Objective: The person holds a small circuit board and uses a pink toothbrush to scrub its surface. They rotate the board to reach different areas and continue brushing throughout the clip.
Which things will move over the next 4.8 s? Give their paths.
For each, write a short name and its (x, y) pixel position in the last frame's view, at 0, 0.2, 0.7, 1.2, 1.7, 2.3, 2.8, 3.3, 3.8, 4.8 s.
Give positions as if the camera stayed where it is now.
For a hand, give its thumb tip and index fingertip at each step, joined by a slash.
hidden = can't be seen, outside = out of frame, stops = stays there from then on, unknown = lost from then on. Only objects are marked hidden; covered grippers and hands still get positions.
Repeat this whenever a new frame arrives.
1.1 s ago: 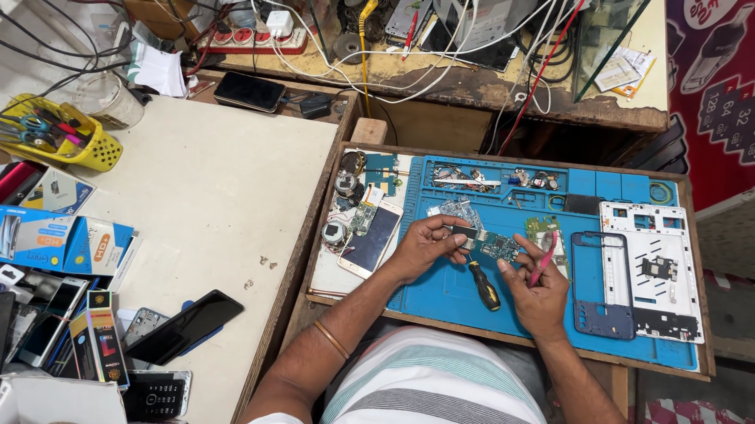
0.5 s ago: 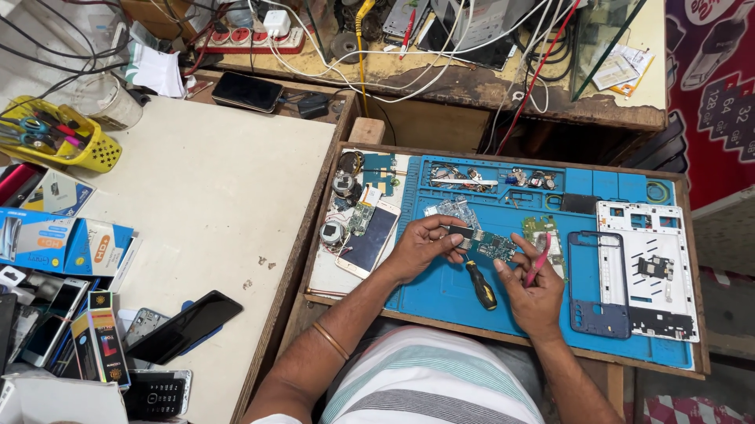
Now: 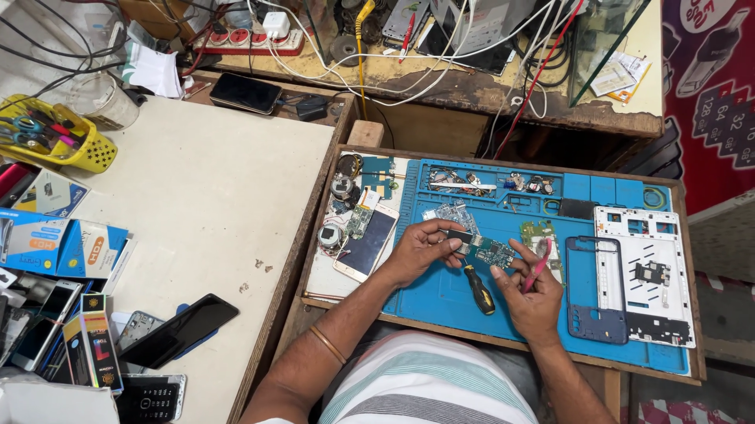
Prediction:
small dark green circuit board: (481, 249) (482, 248) (481, 250) (465, 223) (466, 218) (479, 236) (460, 213) (478, 264) (480, 260) (477, 266)
pink toothbrush: (538, 266) (537, 265) (535, 266) (517, 245) (481, 238) (479, 239) (485, 236) (539, 267) (529, 267) (523, 266)
left hand: (456, 242)/(464, 230) (456, 242)/(464, 230) (456, 244)/(463, 231) (443, 226)/(446, 221) (445, 227)/(445, 224) (451, 236)/(451, 237) (441, 226)/(443, 224) (462, 258)/(467, 252) (460, 256)/(463, 252) (458, 252)/(459, 250)
right hand: (495, 273)/(512, 242) (496, 272)/(511, 243) (495, 273)/(508, 246) (509, 264)/(514, 237) (501, 262)/(498, 245) (498, 263)/(498, 247) (503, 260)/(502, 244) (499, 266)/(508, 242) (491, 269)/(489, 258) (488, 271)/(484, 256)

